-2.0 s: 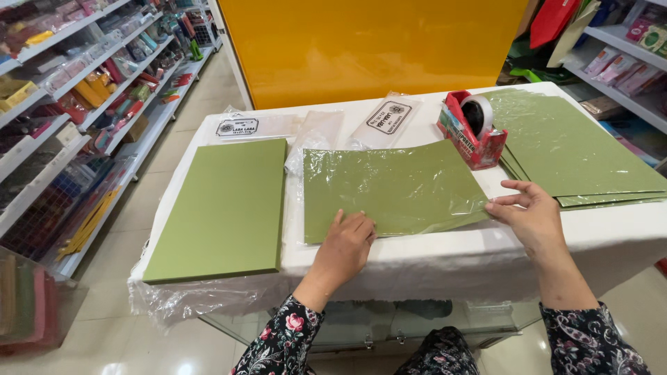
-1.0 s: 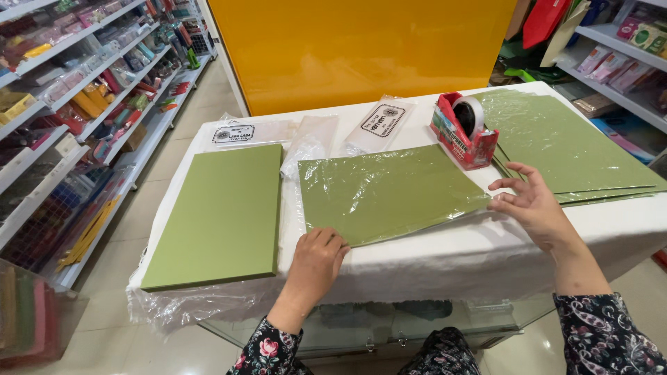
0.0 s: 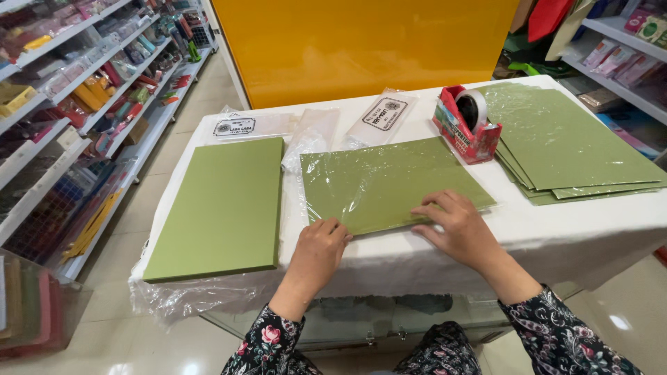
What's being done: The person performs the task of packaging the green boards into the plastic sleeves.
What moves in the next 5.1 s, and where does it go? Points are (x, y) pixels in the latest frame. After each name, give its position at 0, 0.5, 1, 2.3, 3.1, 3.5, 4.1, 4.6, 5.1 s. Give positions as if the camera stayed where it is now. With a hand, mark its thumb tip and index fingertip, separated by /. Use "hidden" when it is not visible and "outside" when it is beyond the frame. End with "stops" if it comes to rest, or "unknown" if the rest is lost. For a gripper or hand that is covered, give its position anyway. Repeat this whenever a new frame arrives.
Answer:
left hand: (349, 239)/(343, 238) (341, 253)/(333, 243) (335, 252)/(329, 252) (328, 252)/(344, 213) (327, 251)/(355, 240) (329, 251)/(356, 240) (329, 251)/(356, 240) (325, 253)/(355, 218) (329, 252)/(347, 206)
right hand: (413, 228)/(416, 214) (416, 225)/(420, 223) (419, 221)/(423, 221) (432, 215)/(434, 211) (498, 114)/(498, 118) (484, 119)/(495, 125) (494, 136)/(495, 143) (404, 182)/(408, 176) (351, 236)/(330, 203)

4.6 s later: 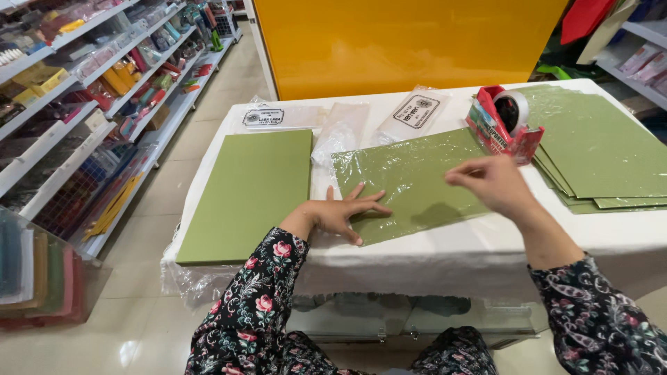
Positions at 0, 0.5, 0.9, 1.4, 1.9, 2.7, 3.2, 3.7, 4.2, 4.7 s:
left hand: (357, 247)/(389, 213) (360, 246)/(379, 201) (361, 247)/(374, 195) (359, 249)/(384, 198) (433, 232)/(425, 218) (432, 229)/(433, 212) (428, 226)/(435, 206) (427, 226)/(434, 204) stops
right hand: (443, 180)/(446, 174) (385, 232)/(364, 197) (382, 236)/(362, 194) (410, 218)/(411, 200) (453, 222)/(463, 218) (534, 145)/(540, 132) (528, 117)/(533, 131) (543, 128)/(544, 128) (542, 141)/(540, 152) (449, 218)/(441, 214)

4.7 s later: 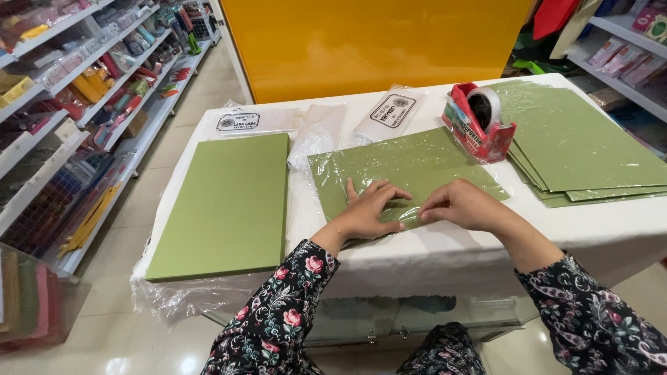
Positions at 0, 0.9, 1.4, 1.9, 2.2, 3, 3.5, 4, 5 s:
left hand: (405, 228)/(409, 200) (404, 229)/(404, 200) (404, 229)/(407, 200) (397, 231)/(405, 202) (421, 228)/(419, 214) (450, 218)/(433, 193) (446, 218)/(432, 186) stops
right hand: (425, 218)/(417, 214) (414, 223)/(392, 184) (408, 224)/(404, 176) (470, 221)/(467, 199) (463, 221)/(465, 212) (518, 149)/(523, 142) (499, 121)/(511, 129) (512, 130)/(511, 139) (467, 207)/(458, 202)

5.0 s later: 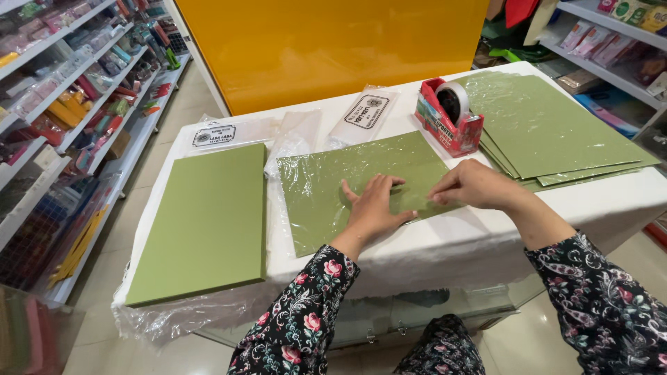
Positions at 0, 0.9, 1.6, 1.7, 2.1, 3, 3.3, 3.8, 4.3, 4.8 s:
green board in clear plastic sleeve: (368, 190) (367, 188) (368, 190) (375, 193) (369, 193) (384, 221) (379, 186) (384, 167) stops
left hand: (418, 216)/(403, 183) (418, 213)/(397, 184) (416, 215)/(404, 184) (414, 226)/(411, 194) (367, 235)/(383, 217) (380, 271)/(380, 239) (382, 247)/(377, 215) (363, 239)/(353, 221) (354, 242)/(355, 224) (351, 233)/(351, 231)
right hand: (438, 200)/(430, 196) (429, 211)/(403, 176) (448, 199)/(444, 160) (444, 187)/(439, 165) (419, 210)/(411, 181) (426, 191)/(429, 184) (437, 165)/(429, 159) (435, 170)/(442, 160) (377, 231)/(362, 230) (377, 232)/(359, 232)

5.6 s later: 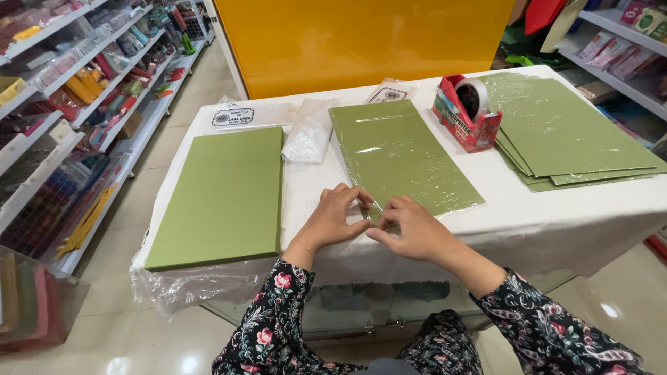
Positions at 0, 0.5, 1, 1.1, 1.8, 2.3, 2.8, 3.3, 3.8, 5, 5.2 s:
left hand: (372, 226)/(371, 207) (376, 227)/(368, 213) (375, 226)/(370, 225) (375, 224)/(370, 225) (373, 221)/(373, 211) (377, 231)/(369, 183) (369, 231)/(358, 170) (371, 232)/(361, 171) (371, 231)/(360, 170) (369, 231)/(360, 172) (371, 231)/(363, 182)
right hand: (368, 235)/(382, 235) (376, 227)/(385, 235) (380, 220)/(382, 228) (377, 222)/(379, 214) (374, 226)/(376, 226) (372, 230)/(378, 226) (417, 160)/(419, 160) (495, 103)/(508, 117) (492, 105)/(493, 109) (381, 219)/(355, 193) (370, 216)/(352, 204)

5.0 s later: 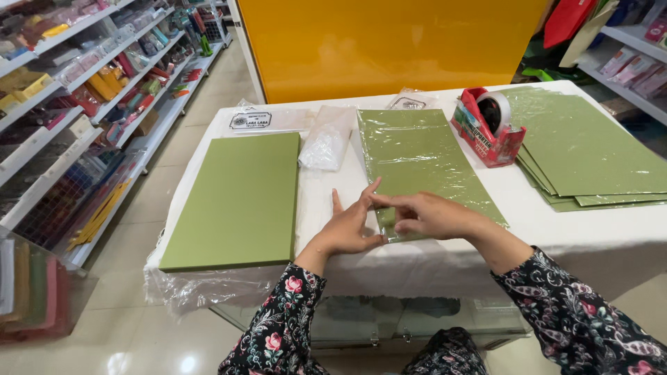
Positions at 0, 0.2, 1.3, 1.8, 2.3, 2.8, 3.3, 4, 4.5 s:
left hand: (386, 242)/(378, 182) (388, 242)/(381, 192) (388, 240)/(379, 183) (388, 242)/(382, 185) (421, 234)/(401, 230) (420, 238)/(407, 236) (419, 234)/(426, 202) (416, 234)/(414, 232) (415, 235)/(413, 233)
right hand: (399, 230)/(373, 203) (389, 227)/(370, 214) (389, 241)/(352, 206) (405, 217)/(392, 175) (435, 239)/(450, 235) (435, 231)/(456, 237) (451, 211)/(477, 230) (468, 229)/(481, 213) (516, 119)/(519, 139)

